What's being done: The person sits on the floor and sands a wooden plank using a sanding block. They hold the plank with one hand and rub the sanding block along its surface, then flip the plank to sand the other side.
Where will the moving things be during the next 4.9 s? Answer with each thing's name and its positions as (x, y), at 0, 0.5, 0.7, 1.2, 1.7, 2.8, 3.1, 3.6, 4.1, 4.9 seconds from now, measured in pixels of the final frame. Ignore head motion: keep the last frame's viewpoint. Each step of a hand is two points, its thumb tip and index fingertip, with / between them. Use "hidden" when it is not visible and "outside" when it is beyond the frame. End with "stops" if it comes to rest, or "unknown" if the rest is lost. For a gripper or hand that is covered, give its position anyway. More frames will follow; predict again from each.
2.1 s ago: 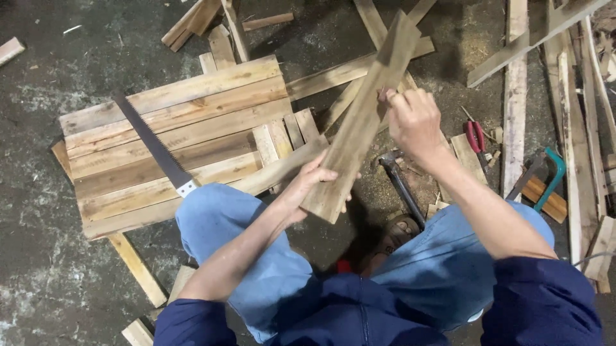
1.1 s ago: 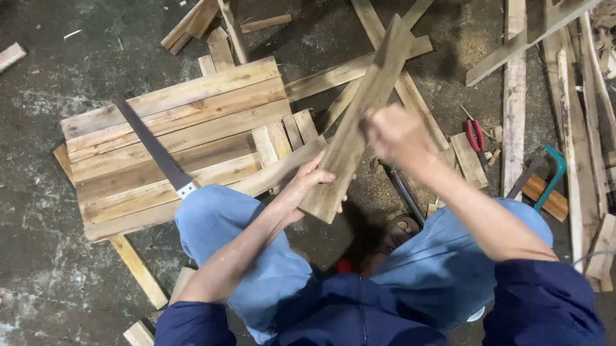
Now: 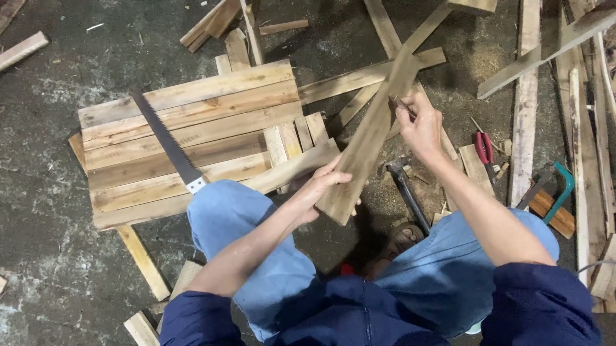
flat wooden plank: (369, 136) (370, 143) (369, 151) (379, 186) (335, 166) (317, 134) (305, 150) (300, 139) (309, 131) (378, 161)
small reddish sanding block: (397, 106) (399, 107) (391, 115) (365, 133) (347, 158) (360, 146) (357, 157) (394, 118) (409, 101) (479, 78)
left hand: (350, 177)/(348, 152) (352, 182)/(356, 155) (360, 171)/(357, 157) (340, 156)/(332, 147) (314, 135)/(316, 139) (331, 155)/(317, 95) (324, 176)/(341, 136) (307, 162)/(313, 111) (321, 157)/(311, 96) (329, 167)/(348, 143)
right hand: (398, 108)/(400, 101) (402, 105)/(403, 103) (395, 113)/(398, 112) (364, 134)/(363, 132) (350, 154)/(340, 156) (365, 145)/(361, 142) (363, 159)/(358, 156) (395, 121)/(390, 112) (413, 94)/(410, 91) (483, 78)/(489, 72)

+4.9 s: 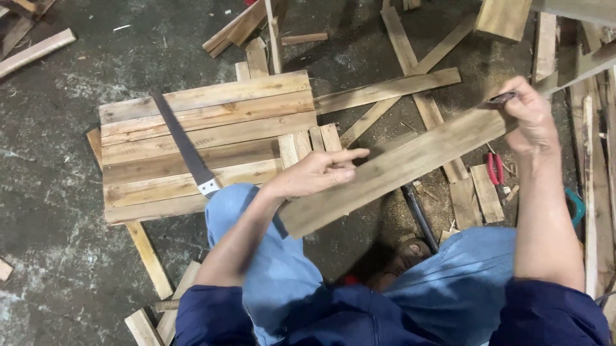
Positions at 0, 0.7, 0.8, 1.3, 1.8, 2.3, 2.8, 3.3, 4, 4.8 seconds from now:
flat wooden plank: (395, 171) (331, 211) (328, 210) (329, 210) (327, 211) (316, 230) (302, 258) (314, 247) (328, 234) (343, 223)
small reddish sanding block: (501, 99) (416, 105) (403, 117) (379, 138) (374, 138) (368, 156) (357, 188) (353, 189) (359, 188) (361, 189)
teal hacksaw: (575, 207) (575, 207) (575, 207) (575, 207) (575, 207) (575, 207) (575, 207) (575, 207) (575, 207) (536, 247)
left hand: (349, 173)/(367, 152) (363, 148)/(376, 146) (358, 147)/(377, 148) (357, 142)/(377, 172) (356, 145)/(377, 173) (354, 167)/(365, 175) (346, 193)/(350, 195) (348, 187)/(353, 198) (356, 176)/(368, 204) (362, 179)/(366, 199)
right hand: (504, 99)/(510, 94) (424, 110)/(427, 105) (409, 121)/(412, 114) (393, 139)/(382, 132) (386, 144)/(380, 136) (377, 158)/(373, 151) (362, 198)/(362, 189) (354, 202)/(355, 190) (525, 110)/(523, 90) (491, 255)/(513, 246)

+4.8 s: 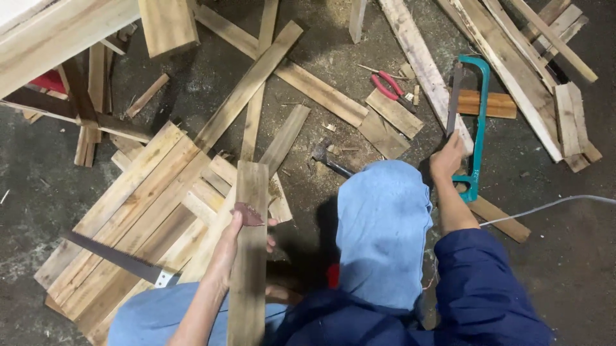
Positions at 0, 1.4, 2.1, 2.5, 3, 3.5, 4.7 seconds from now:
flat wooden plank: (249, 259) (234, 276) (230, 286) (212, 323) (212, 334) (232, 320) (126, 290)
small reddish sanding block: (248, 214) (235, 229) (229, 236) (206, 266) (196, 265) (219, 248) (82, 265)
teal hacksaw: (469, 125) (335, 134) stops
long plank with orange bark side: (424, 62) (406, 63) (365, 53) (345, 51) (287, 73) (117, 204) (169, 186)
left hand: (237, 210)/(265, 214) (222, 227)/(255, 234) (214, 240)/(237, 234) (191, 273)/(217, 253) (177, 273)/(204, 249) (210, 257)/(226, 241) (61, 281)/(91, 248)
right hand: (444, 152)/(457, 131) (437, 159)/(448, 132) (409, 137)/(401, 117) (393, 171)/(379, 132) (370, 221)/(333, 166) (271, 311)/(217, 263) (291, 210)/(297, 201)

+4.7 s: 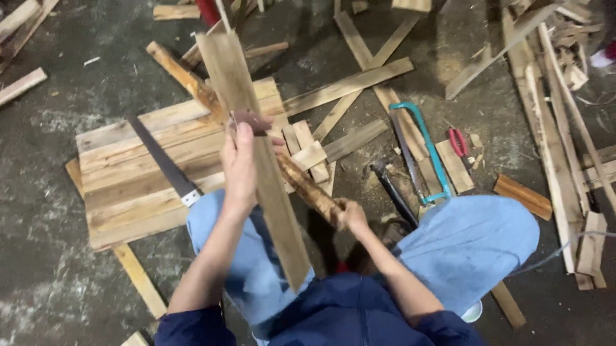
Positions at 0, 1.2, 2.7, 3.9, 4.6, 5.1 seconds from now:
flat wooden plank: (258, 159) (366, 178) (383, 189) (352, 130) (326, 154) (316, 164)
small reddish sanding block: (249, 122) (377, 149) (398, 152) (364, 111) (370, 105) (358, 112)
hand saw with black handle: (166, 163) (166, 163) (158, 173) (138, 81) stops
left hand: (239, 121)/(255, 117) (225, 215)/(199, 225) (198, 210)/(192, 212) (357, 154)/(351, 127) (319, 114)/(345, 161) (317, 118)/(345, 164)
right hand: (330, 207)/(334, 204) (384, 153)/(367, 160) (403, 156)/(385, 165) (369, 114)/(360, 113) (374, 99)/(380, 101) (364, 116)/(363, 112)

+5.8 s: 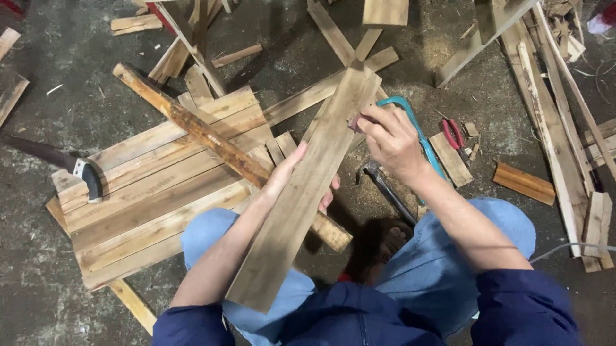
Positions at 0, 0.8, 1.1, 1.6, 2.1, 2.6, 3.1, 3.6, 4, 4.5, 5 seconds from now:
small reddish sanding block: (355, 123) (344, 133) (356, 116) (343, 131) (342, 131) (353, 118) (358, 99) (363, 103) (354, 118) (360, 107) (358, 108)
left hand: (300, 131)/(338, 174) (298, 135)/(333, 183) (302, 135)/(336, 183) (298, 135)/(334, 182) (302, 138)/(334, 186) stops
right hand: (369, 121)/(360, 121) (361, 133)/(347, 131) (365, 116)/(354, 113) (360, 133)/(346, 130) (352, 134)/(342, 131) (360, 120)/(347, 119) (368, 105)/(358, 98) (362, 108)/(367, 99) (358, 117)/(354, 115) (362, 105)/(359, 104) (362, 107)/(358, 107)

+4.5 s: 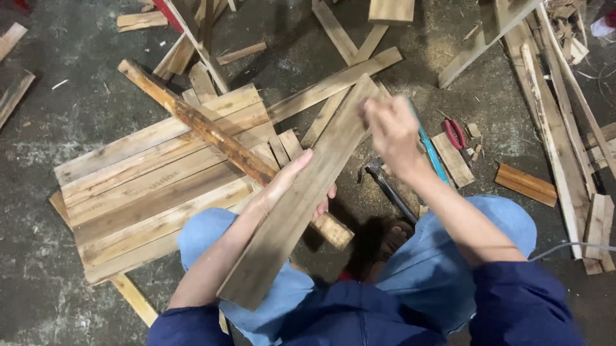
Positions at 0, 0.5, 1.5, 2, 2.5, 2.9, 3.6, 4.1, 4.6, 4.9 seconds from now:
flat wooden plank: (301, 191) (302, 190) (302, 186) (302, 187) (304, 186) (305, 186) (305, 187) (306, 185) (309, 180) (312, 180)
small reddish sanding block: (365, 109) (362, 109) (370, 100) (373, 97) (370, 102) (358, 121) (371, 99) (369, 102) (357, 120) (360, 117)
right hand: (367, 106)/(364, 105) (367, 108)/(363, 108) (377, 100)/(374, 100) (380, 99)/(378, 97) (376, 103)/(371, 101) (363, 123)/(358, 119) (379, 102)/(373, 102) (376, 102)/(374, 103) (362, 124)/(360, 118) (366, 117)/(361, 115)

